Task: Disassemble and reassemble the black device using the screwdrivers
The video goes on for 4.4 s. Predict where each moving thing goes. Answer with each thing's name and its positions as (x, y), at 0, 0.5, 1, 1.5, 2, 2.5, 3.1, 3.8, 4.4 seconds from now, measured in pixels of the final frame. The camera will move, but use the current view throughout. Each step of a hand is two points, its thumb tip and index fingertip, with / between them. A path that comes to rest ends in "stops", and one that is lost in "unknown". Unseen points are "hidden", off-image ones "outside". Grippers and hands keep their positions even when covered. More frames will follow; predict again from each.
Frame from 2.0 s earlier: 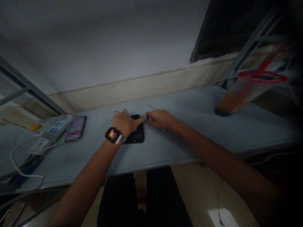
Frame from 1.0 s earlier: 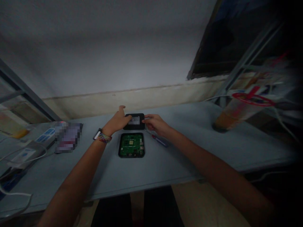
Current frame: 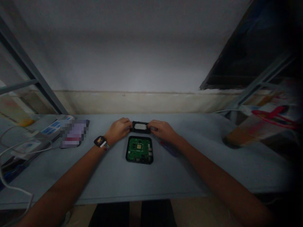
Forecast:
black device cover with white label: (140, 127) (141, 128) (141, 121) (144, 120) (144, 121) (141, 124) (140, 126) stops
left hand: (129, 128)/(132, 129) (129, 129)/(132, 129) (131, 125)/(130, 124) (146, 133)/(147, 135) (133, 131)/(135, 132) (116, 126)/(118, 126) (122, 131)/(122, 132) (120, 131)/(121, 132) (119, 131)/(119, 132)
right hand: (152, 130)/(147, 130) (152, 130)/(147, 130) (151, 124)/(149, 124) (152, 123)/(151, 123) (152, 123)/(150, 123) (152, 126)/(148, 126) (152, 128)/(147, 128) (149, 126)/(146, 128) (152, 137)/(160, 137)

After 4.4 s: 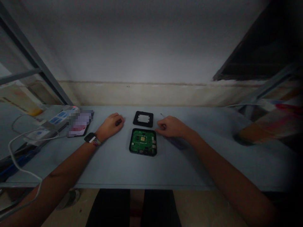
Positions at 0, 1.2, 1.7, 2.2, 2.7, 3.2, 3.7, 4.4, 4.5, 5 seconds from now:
left hand: (122, 122)/(123, 124) (124, 121)/(123, 124) (123, 121)/(123, 124) (124, 122)/(123, 124) (123, 122)/(123, 124) (124, 122)/(123, 125) (123, 122)/(124, 123) (134, 118)/(137, 119) (134, 119)/(139, 119) (136, 118)/(136, 112)
right hand: (157, 130)/(165, 130) (161, 123)/(165, 126) (161, 123)/(164, 126) (165, 123)/(167, 125) (167, 120)/(168, 123) (166, 120)/(168, 123) (161, 119)/(164, 122) (157, 123)/(154, 124) (156, 124)/(153, 125) (154, 116)/(155, 118)

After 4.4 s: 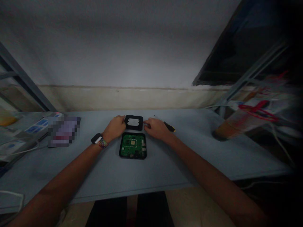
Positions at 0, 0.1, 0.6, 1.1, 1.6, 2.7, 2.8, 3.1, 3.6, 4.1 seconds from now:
black device cover with white label: (134, 122) (134, 122) (135, 120) (135, 120) (137, 121) (138, 130) (135, 135) (133, 141) (131, 143) (132, 144)
left hand: (124, 122)/(128, 123) (124, 123)/(129, 122) (126, 122)/(126, 116) (125, 120)/(126, 118) (124, 120)/(128, 120) (120, 124)/(126, 123) (113, 119)/(119, 119) (108, 117)/(111, 114) (107, 117)/(108, 114) (107, 118)/(109, 115)
right hand: (146, 126)/(144, 126) (145, 127)/(143, 128) (143, 119)/(144, 121) (143, 121)/(148, 124) (143, 129)/(141, 121) (136, 140)/(135, 126) (135, 147)/(132, 131) (132, 156)/(128, 137) (132, 157)/(127, 138) (132, 159)/(128, 139)

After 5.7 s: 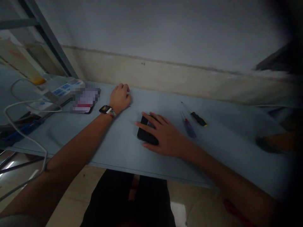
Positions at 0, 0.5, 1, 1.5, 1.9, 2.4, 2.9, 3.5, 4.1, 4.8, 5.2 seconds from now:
black device cover with white label: (149, 129) (154, 129) (154, 129) (155, 129) (152, 128) (154, 129) (153, 128) (152, 131) (154, 133) stops
black and yellow screwdriver: (195, 116) (195, 116) (195, 116) (195, 116) (195, 116) (195, 116) (195, 116) (195, 116) (195, 116) (194, 113) (190, 109)
right hand: (143, 143)/(136, 123) (154, 139)/(146, 114) (151, 139)/(143, 117) (154, 126)/(147, 111) (146, 141)/(135, 129) (152, 129)/(149, 105) (147, 137)/(143, 114) (149, 127)/(143, 118) (153, 122)/(158, 121) (188, 109)/(188, 110) (188, 110)/(186, 107)

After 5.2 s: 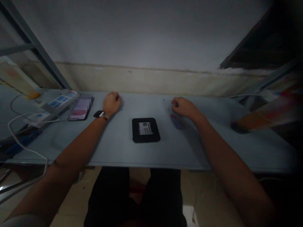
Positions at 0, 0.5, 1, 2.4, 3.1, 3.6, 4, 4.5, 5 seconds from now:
black and yellow screwdriver: (175, 106) (153, 102) (130, 107) (156, 114) (155, 126) (155, 127) (155, 128) (159, 118) (149, 125)
tiny black screw: (164, 100) (141, 97) (121, 106) (139, 117) (138, 135) (138, 136) (139, 135) (143, 123) (131, 125)
left hand: (119, 98)/(120, 100) (119, 101)/(121, 100) (117, 101)/(122, 100) (127, 103)/(129, 103) stops
right hand: (174, 107)/(172, 105) (154, 103)/(150, 102) (130, 106)/(129, 108) (153, 117)/(148, 119) (153, 129)/(149, 131) (155, 130)/(148, 133) (155, 130)/(149, 133) (159, 122)/(155, 124) (147, 128)/(148, 133)

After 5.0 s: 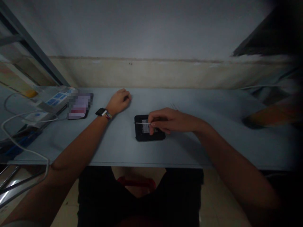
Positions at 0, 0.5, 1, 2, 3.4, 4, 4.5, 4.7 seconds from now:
black and yellow screwdriver: (153, 124) (152, 123) (152, 111) (139, 106) (137, 106) (138, 106) (146, 106) (158, 107)
tiny black screw: (134, 123) (133, 121) (136, 107) hidden hidden hidden (129, 106) (139, 107)
left hand: (128, 99)/(130, 100) (128, 100)/(130, 101) (121, 94)/(124, 94) (122, 106)/(132, 99) (119, 107)/(132, 101) (120, 106)/(131, 101) stops
right hand: (151, 127)/(153, 132) (148, 126)/(150, 130) (150, 110)/(144, 109) (139, 105)/(131, 105) (138, 105)/(131, 105) (138, 105)/(131, 105) (143, 105)/(134, 105) (154, 108)/(145, 108)

